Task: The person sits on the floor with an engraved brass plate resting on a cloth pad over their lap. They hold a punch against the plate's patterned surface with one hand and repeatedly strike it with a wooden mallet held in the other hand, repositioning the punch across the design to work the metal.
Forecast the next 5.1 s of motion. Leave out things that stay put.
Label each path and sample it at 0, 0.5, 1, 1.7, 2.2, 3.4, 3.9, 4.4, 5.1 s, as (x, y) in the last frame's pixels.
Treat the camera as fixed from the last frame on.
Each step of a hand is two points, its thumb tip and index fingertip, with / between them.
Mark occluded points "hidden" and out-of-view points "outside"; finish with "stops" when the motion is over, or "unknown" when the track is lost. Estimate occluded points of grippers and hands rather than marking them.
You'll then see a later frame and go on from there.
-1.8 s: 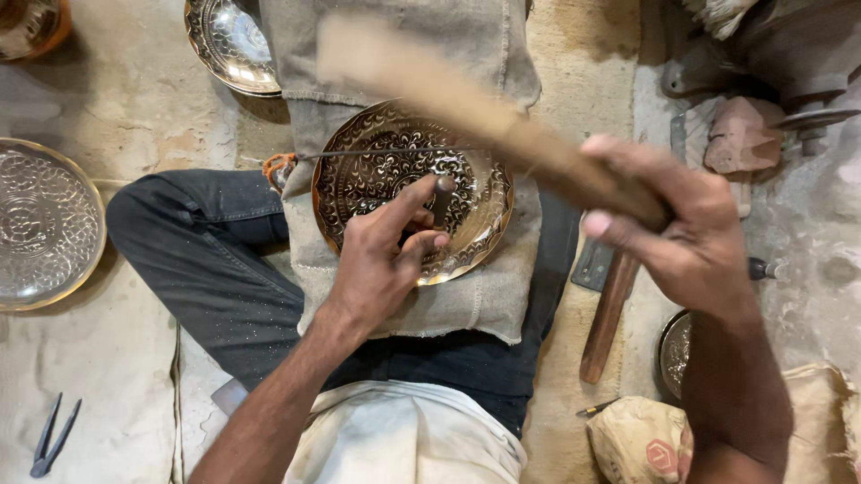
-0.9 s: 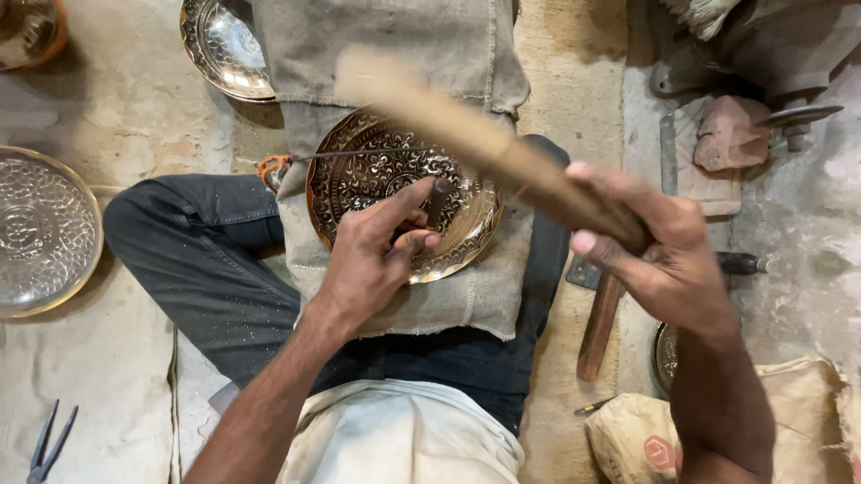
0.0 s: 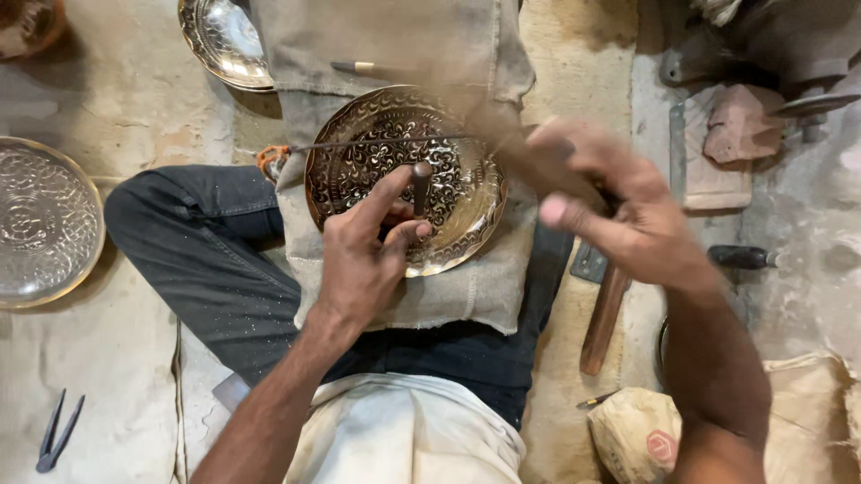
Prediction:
long wooden mallet: (491, 128) (455, 159) (468, 158) (478, 136) (485, 132) (477, 155) (483, 156) (481, 158) (518, 110)
dark metal punch: (421, 190) (424, 198) (430, 198) (431, 189) (430, 189) (434, 194) (439, 192) (438, 194) (446, 186)
left hand: (407, 222)/(414, 169) (411, 221)/(417, 167) (413, 220)/(422, 169) (404, 218)/(426, 163) (411, 219)/(423, 162) (421, 221)/(424, 184) (427, 215)/(433, 172) (428, 216)/(437, 162) (420, 211)/(440, 160)
right hand: (552, 219)/(542, 147) (547, 208)/(535, 143) (563, 223)/(549, 165) (556, 209)/(559, 142) (566, 220)/(568, 158) (560, 227)/(584, 167) (562, 233)/(580, 167) (566, 236)/(583, 172) (596, 210)/(610, 145)

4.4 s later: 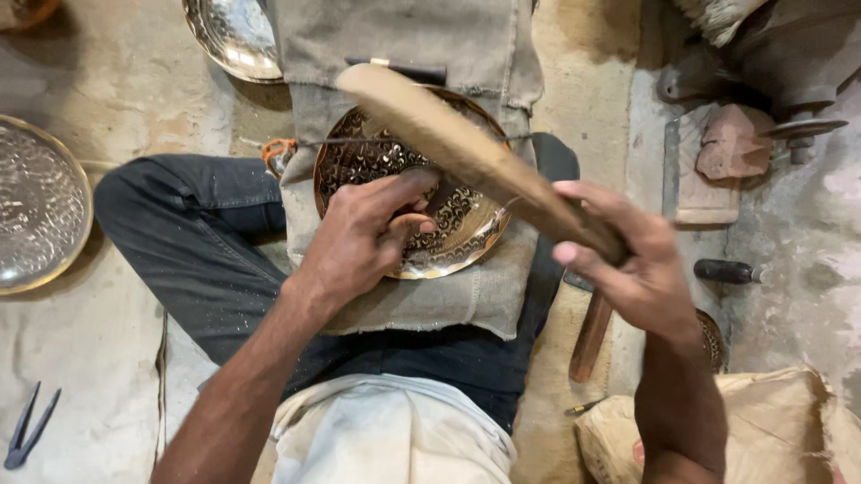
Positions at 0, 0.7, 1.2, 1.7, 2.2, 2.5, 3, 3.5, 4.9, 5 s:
long wooden mallet: (484, 163) (524, 117) (503, 136) (530, 122) (538, 129) (460, 139) (450, 160) (464, 158) (464, 136) (467, 129)
dark metal punch: (440, 196) (448, 189) (448, 190) (449, 192) (396, 183) (410, 189) (411, 189) (413, 189) (399, 186) (407, 187)
left hand: (428, 218)/(440, 165) (420, 212)/(444, 163) (419, 215)/(441, 166) (412, 218)/(443, 166) (403, 212)/(403, 163) (403, 216)/(407, 166) (406, 212)/(410, 161) (407, 209)/(407, 186) (393, 214)/(405, 165) (392, 214)/(406, 165)
right hand: (565, 244)/(584, 181) (596, 219)/(612, 157) (578, 233)/(589, 177) (571, 248)/(590, 184) (576, 249)/(615, 179) (552, 234)/(574, 163) (548, 217)/(546, 138) (563, 220)/(558, 164) (544, 244)/(566, 170) (542, 240)/(569, 165)

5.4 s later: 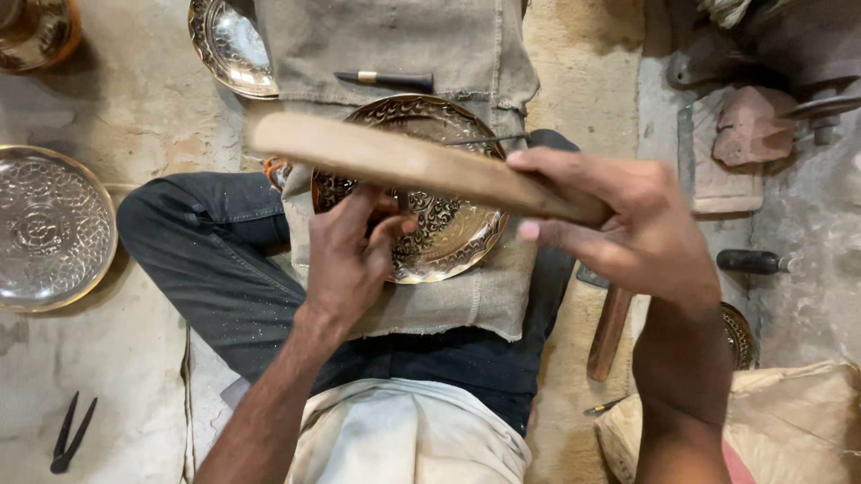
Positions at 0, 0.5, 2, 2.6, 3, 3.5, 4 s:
long wooden mallet: (430, 167) (441, 158) (428, 175) (444, 135) (520, 125) (471, 142) (449, 163)
left hand: (387, 217)/(400, 162) (380, 218)/(394, 163) (376, 224)/(398, 175) (377, 223)/(394, 173) (374, 223)/(394, 171) stops
right hand: (530, 217)/(540, 141) (531, 219)/(533, 141) (532, 241)/(526, 176) (538, 215)/(543, 150) (534, 215)/(529, 148) (532, 231)/(532, 159) (537, 226)/(540, 157)

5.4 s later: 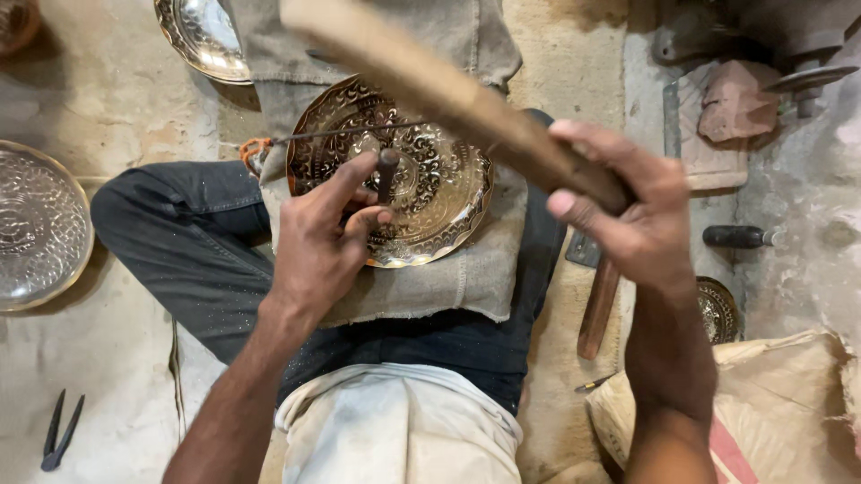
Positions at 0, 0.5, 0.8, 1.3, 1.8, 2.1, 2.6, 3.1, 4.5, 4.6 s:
long wooden mallet: (455, 100) (436, 107) (505, 86) (482, 106) (445, 134) (444, 163) (493, 114) (503, 133) (500, 143) (517, 129)
dark metal punch: (386, 177) (395, 178) (397, 177) (401, 180) (405, 184) (401, 196) (437, 171) (444, 171) (447, 174) (454, 170)
left hand: (368, 209)/(383, 153) (381, 206)/(389, 158) (382, 207)/(388, 155) (392, 211)/(394, 160) (387, 211)/(398, 165) (384, 215)/(403, 180) (417, 196)/(444, 149) (409, 189)/(451, 140) (421, 189)/(460, 148) (420, 189)/(462, 149)
right hand: (546, 196)/(558, 127) (530, 199)/(529, 132) (537, 194)/(551, 120) (528, 216)/(521, 159) (535, 220)/(535, 159) (535, 248)/(537, 186) (545, 228)/(589, 168) (551, 220)/(593, 156) (561, 239)/(591, 179) (572, 238)/(607, 176)

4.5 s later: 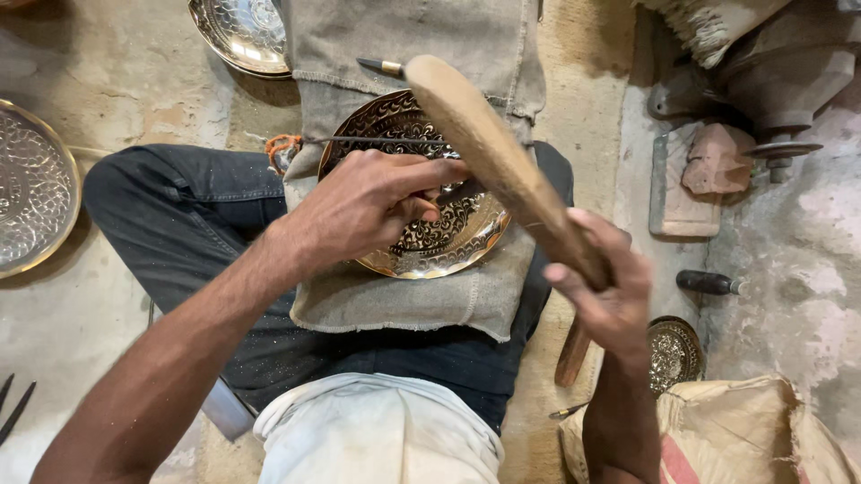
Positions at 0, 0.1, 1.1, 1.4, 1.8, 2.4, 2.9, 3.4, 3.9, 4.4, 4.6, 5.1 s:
long wooden mallet: (509, 169) (526, 158) (714, 109) (527, 175) (606, 146) (497, 175) (522, 155) (530, 81) (447, 138) (607, 141) (484, 142) (571, 150)
dark metal punch: (457, 192) (464, 189) (458, 190) (457, 190) (457, 188) (447, 194) (436, 176) (358, 172) (420, 205) (430, 209) stops
left hand: (429, 203)/(473, 169) (427, 203)/(475, 170) (421, 204)/(461, 166) (402, 203)/(460, 169) (400, 200)/(458, 165) (402, 202)/(461, 169) (397, 184)/(440, 156) (388, 216)/(373, 153) (412, 232)/(423, 179) (410, 234)/(427, 182) (405, 235)/(426, 181) (414, 235)/(432, 187)
right hand: (557, 267)/(590, 214) (567, 267)/(605, 213) (584, 262)/(626, 215) (551, 263)/(590, 205) (579, 272)/(633, 221) (549, 273)/(588, 218) (535, 275)/(574, 224) (508, 179)/(538, 143) (520, 248)/(553, 173) (580, 241)/(638, 166) (559, 256)/(587, 178) (568, 260)/(604, 193)

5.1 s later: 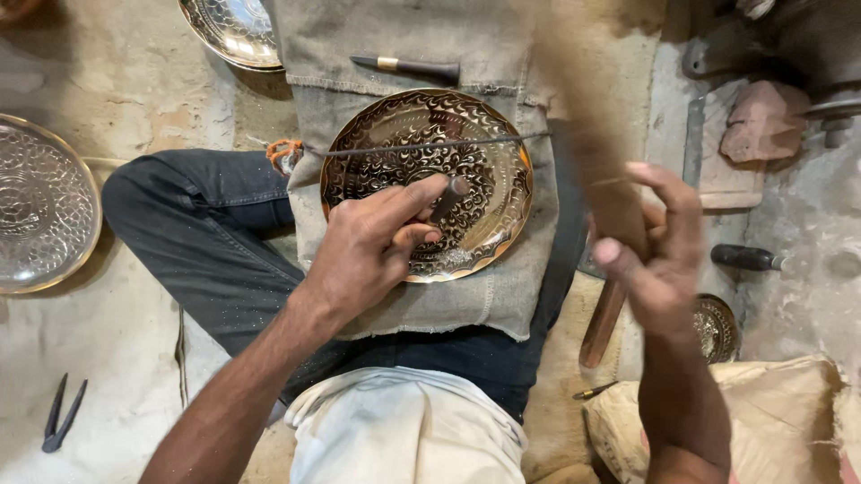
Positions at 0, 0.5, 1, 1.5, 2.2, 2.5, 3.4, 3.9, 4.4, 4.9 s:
long wooden mallet: (592, 132) (513, 157) (515, 170) (497, 193) (495, 173) (579, 123) (577, 120) (519, 149) (485, 179) (501, 181)
left hand: (427, 227)/(444, 177) (412, 226)/(443, 177) (409, 223)/(448, 180) (420, 232)/(453, 182) (413, 223)/(443, 187) (414, 222)/(452, 172) (415, 224)/(458, 178) (432, 216)/(444, 165) (412, 223)/(444, 172) (410, 223)/(444, 186)
right hand: (589, 250)/(629, 177) (570, 272)/(587, 201) (578, 276)/(607, 209) (569, 283)/(596, 219) (581, 250)/(608, 190) (588, 250)/(628, 174) (594, 267)/(614, 211) (590, 266)/(619, 196) (569, 256)/(592, 175) (571, 264)/(588, 204)

